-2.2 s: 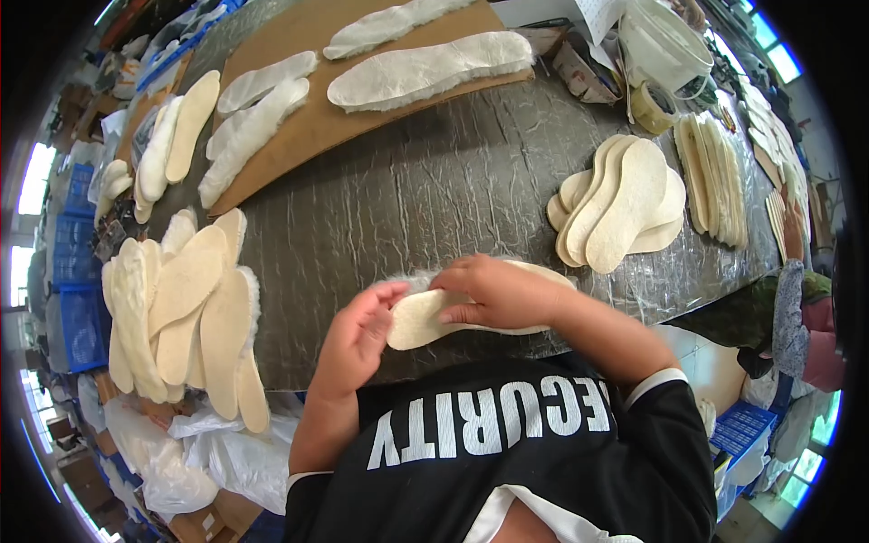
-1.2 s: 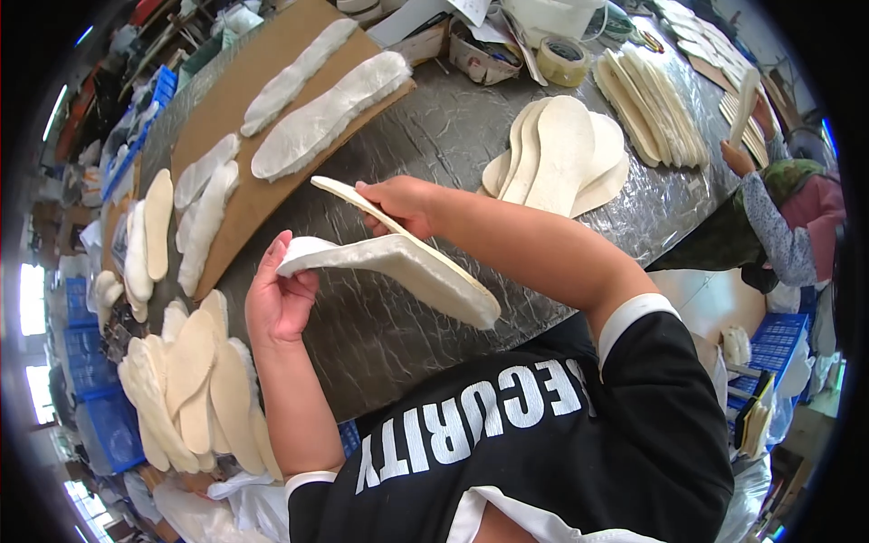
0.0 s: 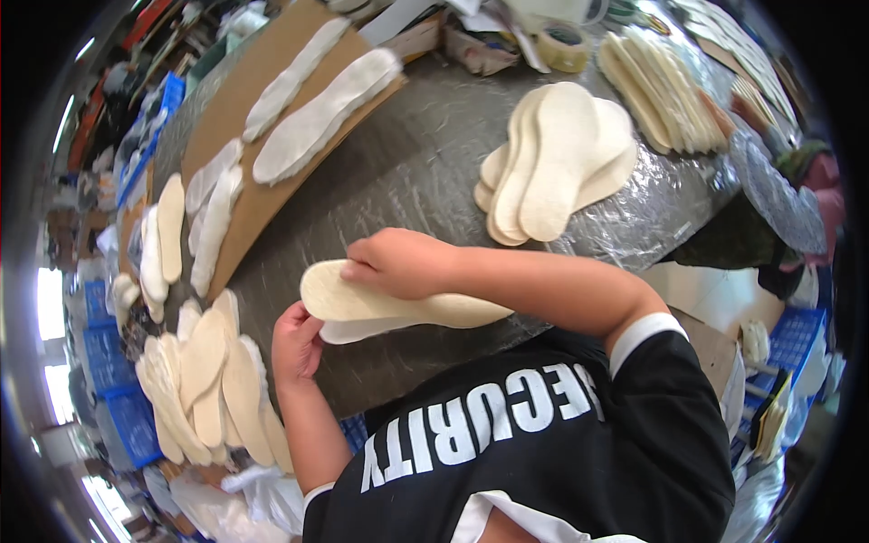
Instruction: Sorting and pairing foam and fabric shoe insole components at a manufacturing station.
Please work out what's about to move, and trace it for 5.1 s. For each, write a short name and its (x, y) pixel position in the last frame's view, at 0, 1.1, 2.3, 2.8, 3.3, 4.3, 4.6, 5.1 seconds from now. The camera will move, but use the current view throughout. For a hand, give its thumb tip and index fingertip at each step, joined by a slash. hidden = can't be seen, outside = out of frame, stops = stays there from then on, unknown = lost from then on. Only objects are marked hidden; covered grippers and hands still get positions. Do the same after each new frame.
cream felt insole: (401, 301) (435, 280) (398, 340) (405, 338) (418, 336) (428, 315) (423, 309) (423, 308)
white fleece insole: (373, 329) (412, 306) (371, 323) (392, 307) (391, 318) hidden hidden hidden
left hand: (319, 311)/(319, 299) (393, 320)/(390, 314) (367, 384)/(365, 370) (349, 366)/(363, 366) (352, 365)/(360, 358) (355, 336)/(369, 332) (349, 331)/(366, 325) (349, 327)/(363, 322)
right hand: (345, 273)/(363, 273) (414, 374)/(419, 354) (411, 330)/(389, 299) (460, 301)/(447, 272) (462, 298)/(456, 285) (453, 295)/(449, 282) (449, 289)/(442, 270) (448, 288)/(444, 268)

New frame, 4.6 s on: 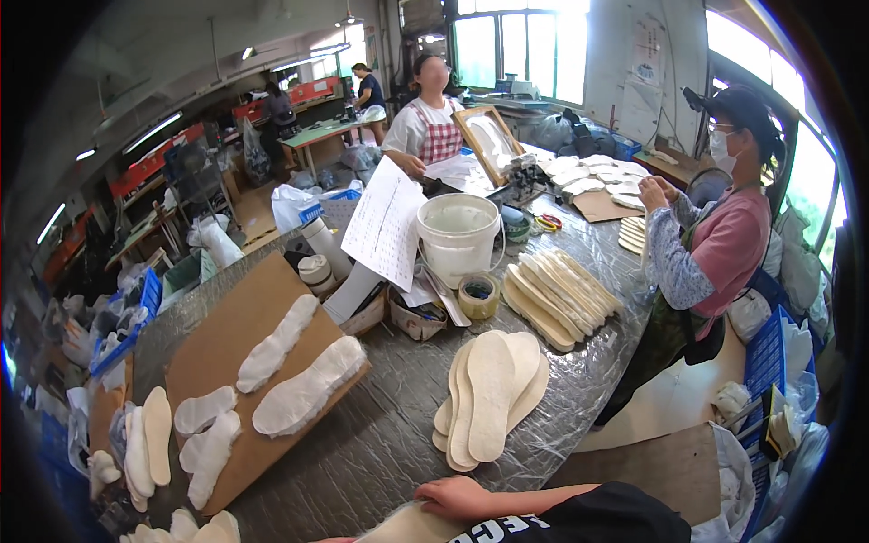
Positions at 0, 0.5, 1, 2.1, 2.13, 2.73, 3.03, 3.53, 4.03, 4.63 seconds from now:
cream felt insole: (407, 528) (406, 528) (406, 529) (401, 531) (402, 531) (398, 539) (398, 540) (407, 540) (398, 541) outside
right hand: (424, 510)/(415, 498) (423, 510)/(416, 496) (423, 509)/(415, 495) (424, 506)/(415, 490) (425, 506)/(416, 490) (428, 510)/(420, 495) (436, 503)/(426, 487) (441, 513)/(429, 496) (441, 512)/(428, 496) (445, 524)/(423, 500)

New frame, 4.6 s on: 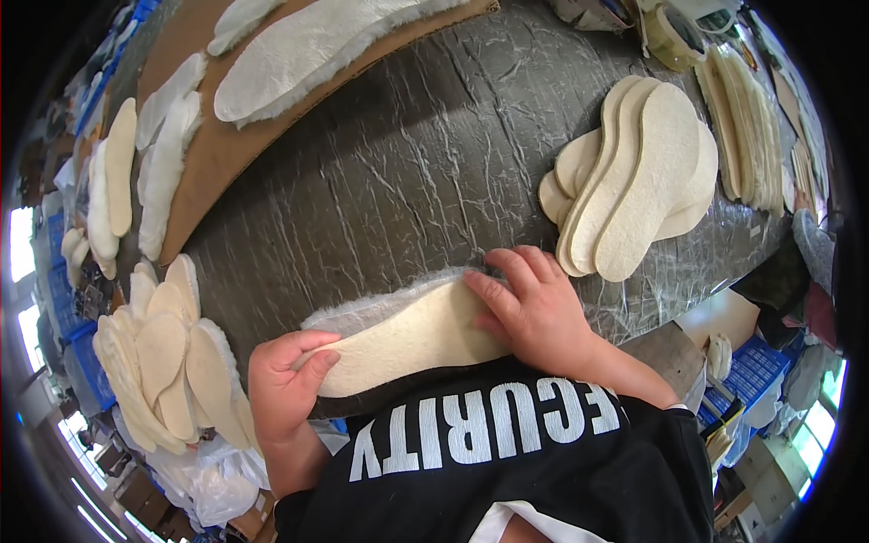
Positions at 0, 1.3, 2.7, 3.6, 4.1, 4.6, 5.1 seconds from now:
cream felt insole: (407, 339) (417, 333) (402, 324) (403, 309) (426, 252) (421, 248) (421, 268)
white fleece insole: (384, 307) (388, 291) (386, 289) hidden hidden hidden hidden
left hand: (335, 355)/(330, 341) (420, 370)/(399, 300) (415, 350)/(418, 321) (405, 337)/(417, 305) (397, 302)/(406, 269) (390, 304)/(401, 267) (401, 324)/(409, 295)
right hand: (487, 323)/(476, 274) (483, 354)/(484, 271) (463, 359)/(447, 288) (471, 356)/(457, 312) (493, 284)/(475, 272) (499, 282)/(479, 271) (501, 291)/(477, 275)

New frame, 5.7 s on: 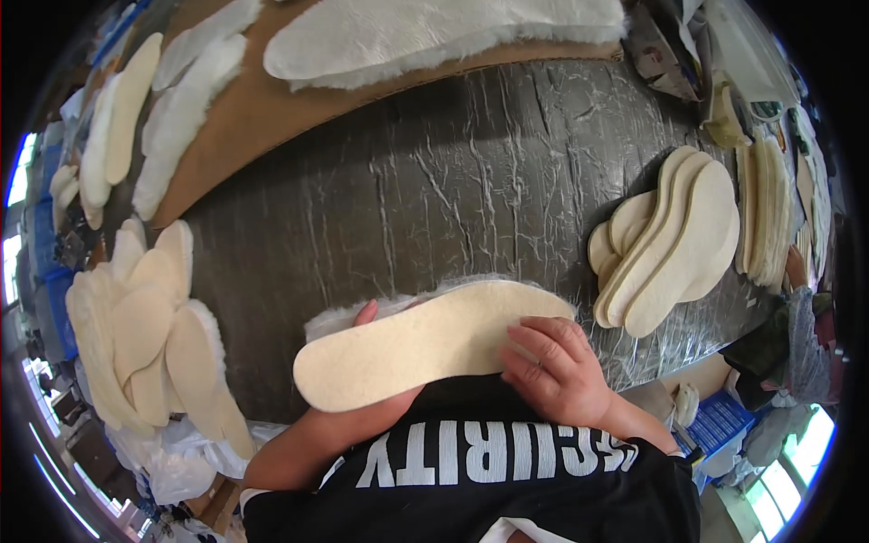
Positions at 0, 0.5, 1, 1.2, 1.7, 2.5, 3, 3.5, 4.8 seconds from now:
cream felt insole: (432, 339) (427, 353) (423, 349) (424, 347) (419, 348) (416, 349) (402, 363) (397, 372) (446, 386)
white fleece insole: (405, 301) (400, 315) (398, 315) (399, 311) (398, 314) (381, 309) (374, 319) (372, 323) (385, 331)
left hand: (431, 369)/(435, 330) (427, 374)/(434, 332) (384, 347)/(415, 328) (394, 381)/(413, 347) (391, 386)/(409, 353) (387, 378)/(399, 343) (338, 380)/(339, 353) (313, 372)/(334, 345) (334, 387)/(340, 353)
right hand: (514, 379)/(508, 355) (488, 390)/(477, 334) (485, 384)/(475, 331) (489, 379)/(471, 331) (488, 374)/(458, 335) (445, 326)/(447, 307) (445, 354)/(437, 328) (456, 372)/(424, 350) (412, 335)/(420, 340)

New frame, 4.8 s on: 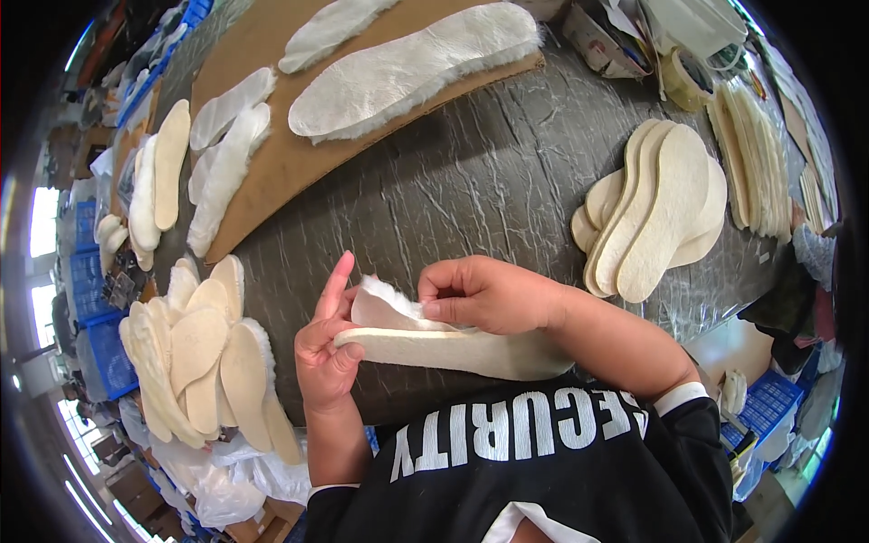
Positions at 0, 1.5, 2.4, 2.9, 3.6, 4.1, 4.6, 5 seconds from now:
cream felt insole: (455, 352) (428, 361) (465, 340) (465, 348) (449, 352) (442, 349) (436, 344) (432, 339)
white fleece insole: (401, 311) (409, 332) (424, 321) (420, 315) (424, 322) (420, 317) stops
left hand: (361, 356)/(366, 331) (337, 366)/(370, 341) (385, 375)/(396, 350) (368, 349)/(380, 331) (356, 341)/(368, 323) (359, 343)/(365, 323) (358, 342)/(366, 325) (361, 332)/(366, 322)
right hand: (424, 314)/(432, 319) (482, 368)/(447, 345) (438, 306)/(446, 308) (430, 302)/(438, 308) (467, 376)/(429, 323) (465, 355)/(433, 318) (467, 351)/(433, 313) (468, 350)/(436, 311)

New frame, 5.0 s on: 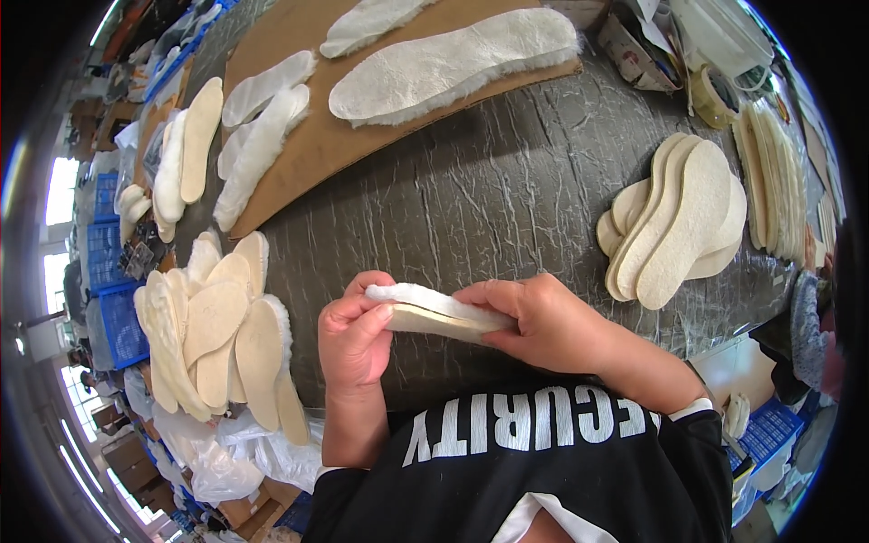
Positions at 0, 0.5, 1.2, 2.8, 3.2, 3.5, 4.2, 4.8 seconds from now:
cream felt insole: (455, 327) (433, 322) (443, 317) (470, 343) (459, 341) (461, 334) (454, 314) (473, 333)
white fleece insole: (441, 303) (443, 301) (442, 291) (454, 301) (445, 301) (457, 293) (430, 288) (437, 298)
left hand: (385, 315)/(391, 305) (396, 321)/(403, 311) (339, 317)/(346, 323) (436, 330)/(431, 287) (410, 291)/(415, 299) (412, 291)/(414, 295) (411, 261)/(416, 271) (393, 290)/(418, 269)
right hand: (488, 340)/(461, 300) (451, 334)/(449, 301) (461, 320)/(464, 302) (475, 328)/(477, 311) (471, 342)/(469, 322) (483, 334)/(474, 304) (450, 324)/(450, 310) (458, 325)/(456, 310)

